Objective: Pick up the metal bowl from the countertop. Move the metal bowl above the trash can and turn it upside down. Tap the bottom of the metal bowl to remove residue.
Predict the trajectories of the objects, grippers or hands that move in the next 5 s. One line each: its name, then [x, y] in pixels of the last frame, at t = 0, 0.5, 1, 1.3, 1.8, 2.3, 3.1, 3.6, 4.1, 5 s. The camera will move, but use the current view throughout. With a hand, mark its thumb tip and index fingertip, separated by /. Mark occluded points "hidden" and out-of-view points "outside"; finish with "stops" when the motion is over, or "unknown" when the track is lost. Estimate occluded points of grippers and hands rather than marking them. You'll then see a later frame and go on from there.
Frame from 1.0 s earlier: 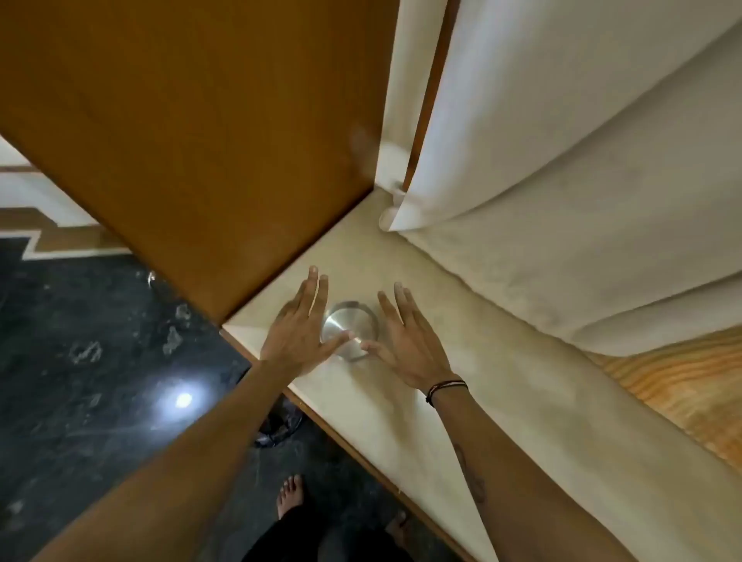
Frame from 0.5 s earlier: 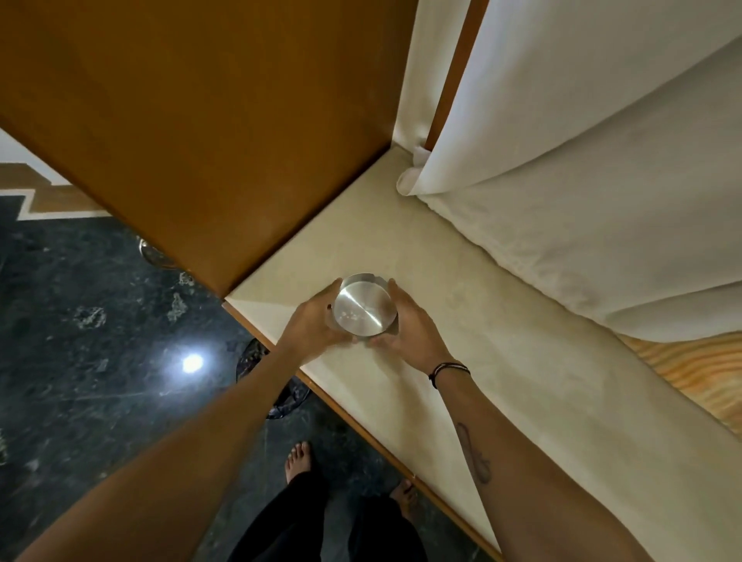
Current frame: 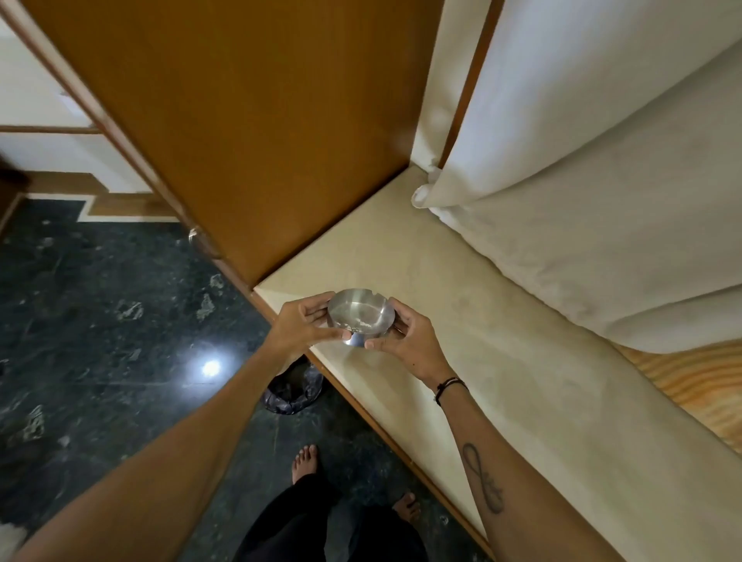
round metal bowl: [361, 316] [243, 370] [223, 394] [251, 392] [277, 372] [280, 366] [290, 374] [296, 373] [299, 375] [296, 379]
left hand: [344, 344]/[340, 303] [224, 402]/[222, 359] [203, 421]/[205, 385] [236, 413]/[233, 383] [263, 368]/[269, 380] [262, 353]/[268, 363] [279, 356]/[284, 363] [279, 359]/[289, 365] [276, 363]/[287, 367] [273, 366]/[283, 368]
right hand: [369, 350]/[376, 309] [256, 403]/[267, 349] [233, 420]/[246, 376] [260, 413]/[276, 377] [287, 371]/[294, 360] [294, 360]/[297, 362] [295, 395]/[290, 362] [284, 400]/[282, 363] [281, 408]/[274, 370] [278, 404]/[289, 359]

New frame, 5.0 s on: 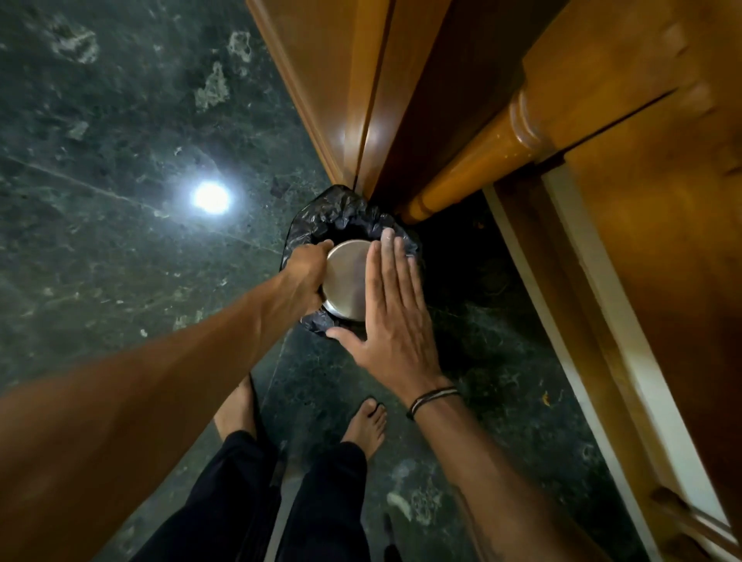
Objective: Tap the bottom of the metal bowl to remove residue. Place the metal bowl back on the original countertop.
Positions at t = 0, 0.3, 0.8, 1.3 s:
round metal bowl: [361, 280] [373, 277] [343, 273] hidden
left hand: [326, 242]/[340, 251] [331, 248]/[344, 255] [300, 175]/[328, 236] unknown
right hand: [330, 331]/[381, 247] [325, 334]/[350, 256] [420, 213]/[385, 266] unknown

